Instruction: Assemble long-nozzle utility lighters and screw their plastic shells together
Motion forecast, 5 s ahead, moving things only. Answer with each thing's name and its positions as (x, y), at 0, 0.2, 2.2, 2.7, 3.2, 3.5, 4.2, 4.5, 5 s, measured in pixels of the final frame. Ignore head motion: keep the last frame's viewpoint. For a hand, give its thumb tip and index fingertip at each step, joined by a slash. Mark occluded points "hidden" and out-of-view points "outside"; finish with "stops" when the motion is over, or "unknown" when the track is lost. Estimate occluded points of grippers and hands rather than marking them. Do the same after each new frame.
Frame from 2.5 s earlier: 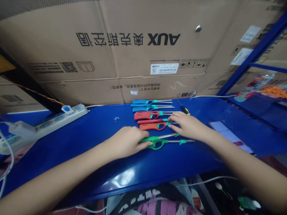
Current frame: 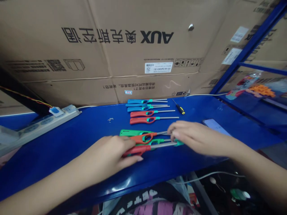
red utility lighter: (138, 150) (143, 130) (134, 125) stops
red utility lighter: (143, 120) (146, 120) (152, 197) (153, 196) (136, 163) (143, 120) (134, 115) stops
red utility lighter: (143, 113) (143, 113) (143, 113) (143, 113) (143, 113) (146, 114) (151, 142) (156, 188) (136, 143)
left hand: (141, 157)/(136, 153) (147, 136)/(135, 135) unknown
right hand: (173, 134)/(174, 142) (160, 118)/(159, 116) (176, 196)/(174, 198) (172, 196)/(170, 196) (169, 164)/(172, 162) (157, 112)/(156, 110) (158, 146)/(163, 146) (168, 190)/(181, 187) (166, 132)/(171, 137)

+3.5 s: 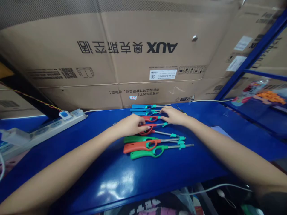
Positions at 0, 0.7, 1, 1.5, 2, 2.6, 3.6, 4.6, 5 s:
red utility lighter: (148, 126) (140, 121) stops
red utility lighter: (150, 119) (156, 148) (161, 198) (141, 150) (146, 124) (141, 121) stops
blue utility lighter: (143, 113) (143, 113) (143, 113) (143, 113) (145, 115) (153, 171) (141, 135) stops
blue utility lighter: (142, 110) (142, 110) (142, 110) (142, 110) (142, 110) (142, 110) (146, 110) (142, 124) (142, 120)
blue utility lighter: (143, 107) (143, 107) (143, 107) (143, 107) (143, 107) (143, 107) (143, 107) (143, 107) (150, 112)
left hand: (150, 128)/(142, 132) (154, 155)/(150, 151) (143, 202)/(137, 198) (141, 154)/(139, 155) (147, 124)/(143, 125) (143, 192)/(146, 185) (144, 120)/(143, 109) (151, 137)/(147, 130) (149, 126)/(148, 112)
right hand: (161, 117)/(160, 115) (163, 153)/(168, 153) (174, 201)/(188, 199) (171, 138)/(176, 144) (155, 116)/(155, 114) (171, 183)/(179, 183) (153, 114)/(154, 111) (155, 111)/(155, 107) (158, 114)/(157, 111)

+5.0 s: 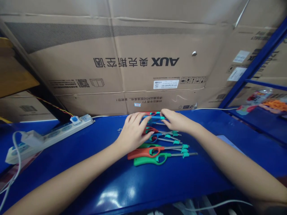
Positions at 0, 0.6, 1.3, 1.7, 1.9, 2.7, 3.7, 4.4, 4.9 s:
green utility lighter: (151, 160) (151, 160) (151, 160) (151, 160) (151, 160) (151, 160) (158, 158) (154, 149) (150, 154)
orange utility lighter: (145, 153) (145, 153) (145, 153) (145, 153) (145, 153) (145, 153) (152, 151) (152, 138) (149, 139)
blue utility lighter: (146, 126) (145, 120) stops
blue utility lighter: (154, 119) (160, 195) (132, 188) (145, 149) (146, 126) (144, 116) stops
red utility lighter: (150, 113) (150, 113) (150, 113) (150, 113) (148, 114) (162, 187) (151, 139) (150, 131) (143, 133)
left hand: (153, 132)/(152, 119) (156, 214)/(144, 197) (134, 200)/(132, 198) (146, 152)/(145, 156) (149, 129)/(144, 133) (161, 194)/(148, 185) (152, 160)/(152, 137) (149, 143)/(153, 132) (149, 160)/(151, 154)
right hand: (161, 121)/(160, 118) (182, 196)/(172, 183) (177, 198)/(183, 198) (166, 127)/(166, 130) (156, 116)/(156, 112) (172, 186)/(180, 185) (161, 160)/(155, 140) (161, 156)/(160, 146) (154, 163)/(157, 153)

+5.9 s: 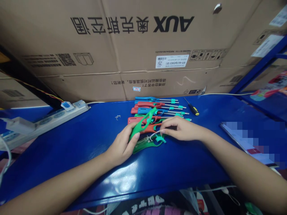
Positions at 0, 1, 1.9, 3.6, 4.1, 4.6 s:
green utility lighter: (143, 128) (139, 135) (144, 139) (93, 123) (105, 104) (102, 106)
orange utility lighter: (150, 128) (150, 128) (150, 128) (144, 131) (146, 133) (153, 140)
metal lighter nozzle assembly: (158, 132) (161, 131) (159, 135) (219, 104) stops
left hand: (139, 134)/(143, 125) (137, 138)/(132, 141) (145, 147)/(148, 136) (85, 128)/(91, 124) (103, 108)/(106, 102) (153, 144)/(157, 137)
right hand: (160, 131)/(161, 136) (164, 129)/(164, 134) (158, 141)/(159, 137) (154, 134)/(153, 126) (157, 135)/(156, 129) (159, 147)/(159, 137)

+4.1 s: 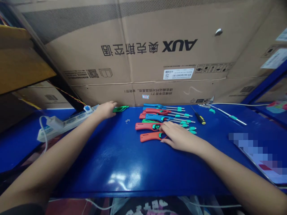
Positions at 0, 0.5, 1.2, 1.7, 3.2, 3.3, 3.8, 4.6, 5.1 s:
orange utility lighter: (152, 137) (159, 144) (161, 142) (147, 129) (157, 134) (157, 134) (147, 124) (147, 128) (159, 141)
metal lighter nozzle assembly: hidden hidden hidden (168, 130) (175, 130) (176, 129) (161, 137) (161, 156) (197, 107)
left hand: (116, 112)/(119, 107) (159, 148)/(162, 142) (159, 147)/(161, 139) (150, 134)/(150, 127) (155, 137)/(159, 133) (154, 136)/(158, 131) (159, 133)/(157, 131) (153, 133)/(152, 132) (159, 148)/(161, 140)
right hand: (162, 140)/(162, 135) (164, 152)/(165, 142) (168, 147)/(166, 139) (168, 130)/(171, 133) (174, 129)/(177, 135) (178, 126)/(182, 132) (161, 141)/(158, 141) (156, 170)/(154, 168) (188, 106)/(184, 112)

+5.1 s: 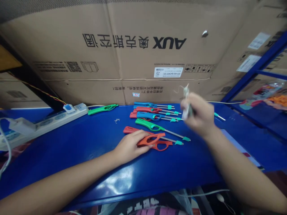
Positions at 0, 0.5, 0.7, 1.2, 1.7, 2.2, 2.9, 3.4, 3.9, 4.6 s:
orange utility lighter: (150, 140) (149, 149) (140, 150) (96, 128) (100, 113) stops
red utility lighter: (135, 131) (135, 131) (135, 131) (136, 133) (140, 144) (147, 144) (146, 143) (144, 134) (138, 134) (124, 117)
metal lighter nozzle assembly: (187, 105) (195, 103) (192, 103) (205, 112) stops
left hand: (151, 147)/(152, 139) (141, 155)/(149, 146) (130, 157)/(137, 149) (89, 136)/(97, 130) (96, 118)/(100, 113) (144, 149)/(146, 139) (147, 150)/(149, 141) (142, 138)/(144, 132) (142, 143)/(141, 129) (133, 125)/(130, 123)
right hand: (178, 105)/(174, 110) (190, 109)/(192, 106) (189, 106)/(191, 101) (143, 141)/(146, 132) (150, 150)/(148, 142) (151, 153)/(151, 141) (150, 151)/(153, 142) (152, 135)/(154, 137) (152, 133)/(154, 134) (156, 128)/(158, 128)

